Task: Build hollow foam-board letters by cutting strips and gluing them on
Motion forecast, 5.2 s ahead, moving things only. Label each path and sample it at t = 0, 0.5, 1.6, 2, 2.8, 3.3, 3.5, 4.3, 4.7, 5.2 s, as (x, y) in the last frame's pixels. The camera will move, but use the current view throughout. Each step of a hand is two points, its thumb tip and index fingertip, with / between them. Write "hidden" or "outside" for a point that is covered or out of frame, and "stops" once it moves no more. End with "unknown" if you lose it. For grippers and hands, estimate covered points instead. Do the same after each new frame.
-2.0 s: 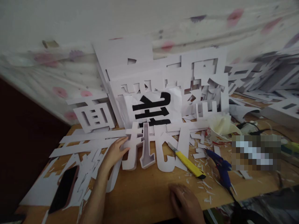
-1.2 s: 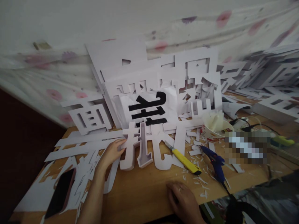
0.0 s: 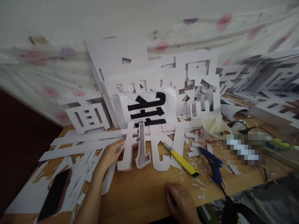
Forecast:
flat white 扌-shaped foam cutout: (128, 144) (128, 144) (129, 143) (128, 144) (128, 144) (127, 146) (95, 150) (110, 162) stops
short white foam-board strip: hidden hidden hidden hidden hidden hidden hidden (86, 154) (94, 155) (91, 150)
left hand: (122, 148)/(126, 141) (122, 148)/(125, 141) (122, 148)/(125, 141) (123, 147)/(126, 141) (122, 148)/(126, 141) (119, 151)/(120, 142) (89, 157)/(90, 147) (97, 165)/(96, 158) (88, 162)/(91, 158) (88, 153)/(82, 147)

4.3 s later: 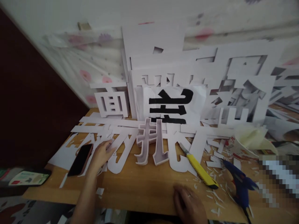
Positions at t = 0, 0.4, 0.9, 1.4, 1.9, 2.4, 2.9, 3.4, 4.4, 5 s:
hollow foam-board character 批: (160, 142) (160, 142) (160, 142) (160, 142) (158, 144) (139, 153) (142, 153) stops
yellow utility knife: (199, 168) (199, 168) (199, 168) (199, 168) (196, 164) (195, 167) (206, 172) (207, 175) (215, 185) (207, 182)
short white foam-board strip: (106, 135) (112, 138) (110, 133) (113, 136) stops
left hand: (113, 147)/(113, 141) (107, 142)/(109, 141) (108, 135)/(104, 129) (151, 160)/(140, 141) (142, 156)/(132, 141) (122, 167)/(117, 149) (174, 162)/(167, 147) (165, 168)/(169, 161) (165, 192)/(172, 190) (183, 151)/(185, 147)
right hand: (177, 192)/(174, 188) (178, 192)/(173, 188) (178, 192)/(174, 187) (179, 193)/(173, 189) (200, 183)/(199, 174) (198, 177)/(200, 168) (204, 180)/(206, 176) (207, 182)/(205, 175) (207, 190)/(210, 186) (206, 189)/(209, 181)

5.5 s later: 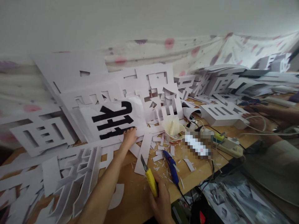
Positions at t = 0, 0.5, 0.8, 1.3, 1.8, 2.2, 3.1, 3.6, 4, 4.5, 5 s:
yellow utility knife: (150, 178) (153, 173) (152, 169) (148, 171) (145, 168) stops
wide white foam-board strip: (136, 133) (131, 137) (124, 171) (124, 197) (116, 209) (109, 220) (124, 152) (127, 138) stops
long white foam-board strip: (143, 153) (143, 153) (143, 153) (143, 153) (143, 153) (143, 153) (143, 153) (139, 153) (136, 131) (105, 188) (98, 179)
left hand: (138, 135)/(136, 129) (127, 141)/(128, 136) (115, 187)/(119, 177) (118, 215)/(124, 199) (104, 223)/(110, 200) outside/(105, 207) (123, 215)/(128, 210) (156, 210)/(161, 195) (158, 207)/(159, 189) (128, 209)/(112, 191) (110, 220)/(102, 205)
right hand: (153, 190)/(152, 177) (151, 183)/(154, 170) (146, 180)/(150, 169) (139, 197)/(141, 180) (123, 198)/(128, 180) (106, 212)/(110, 198) unknown

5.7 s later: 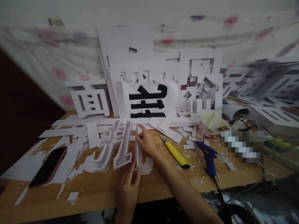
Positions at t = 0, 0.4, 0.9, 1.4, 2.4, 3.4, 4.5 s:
hollow foam-board character 批: (123, 144) (123, 144) (123, 144) (123, 150) (123, 159) (125, 145) (137, 128)
yellow utility knife: (176, 153) (176, 153) (176, 153) (176, 153) (176, 153) (176, 153) (175, 146)
long white foam-board strip: (137, 146) (136, 144) (136, 147) (129, 167) hidden outside (142, 185)
left hand: (137, 170)/(136, 164) (135, 169)/(133, 167) (132, 169)/(133, 168) (117, 185)/(116, 183) unknown
right hand: (137, 136)/(137, 126) (140, 135)/(138, 131) (143, 141)/(142, 139) (149, 155)/(146, 149) (149, 173)/(151, 166) (153, 141)/(151, 138) (178, 156)/(176, 155)

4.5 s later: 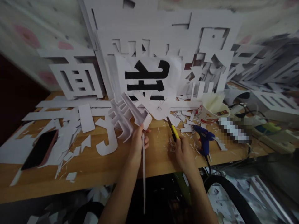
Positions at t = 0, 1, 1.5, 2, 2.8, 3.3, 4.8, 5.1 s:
hollow foam-board character 批: (135, 112) (141, 103) stops
yellow utility knife: (174, 131) (187, 136) (178, 138) (146, 169) (159, 128) (166, 137) (139, 160) (140, 157)
long white foam-board strip: (144, 171) (145, 157) (136, 163) (134, 175) (139, 142) (142, 137) stops
left hand: (144, 123)/(146, 130) (148, 123)/(143, 125) (144, 120)/(142, 124) (121, 124)/(121, 135) (123, 147)/(125, 142) (122, 146)/(125, 144) (122, 145)/(123, 143) (120, 146)/(121, 145)
right hand: (177, 140)/(174, 139) (177, 140)/(177, 140) (169, 143)/(169, 146) (135, 186)/(138, 172) (154, 137)/(157, 135) (156, 144)/(160, 145) (140, 168)/(136, 150) (139, 167)/(138, 149)

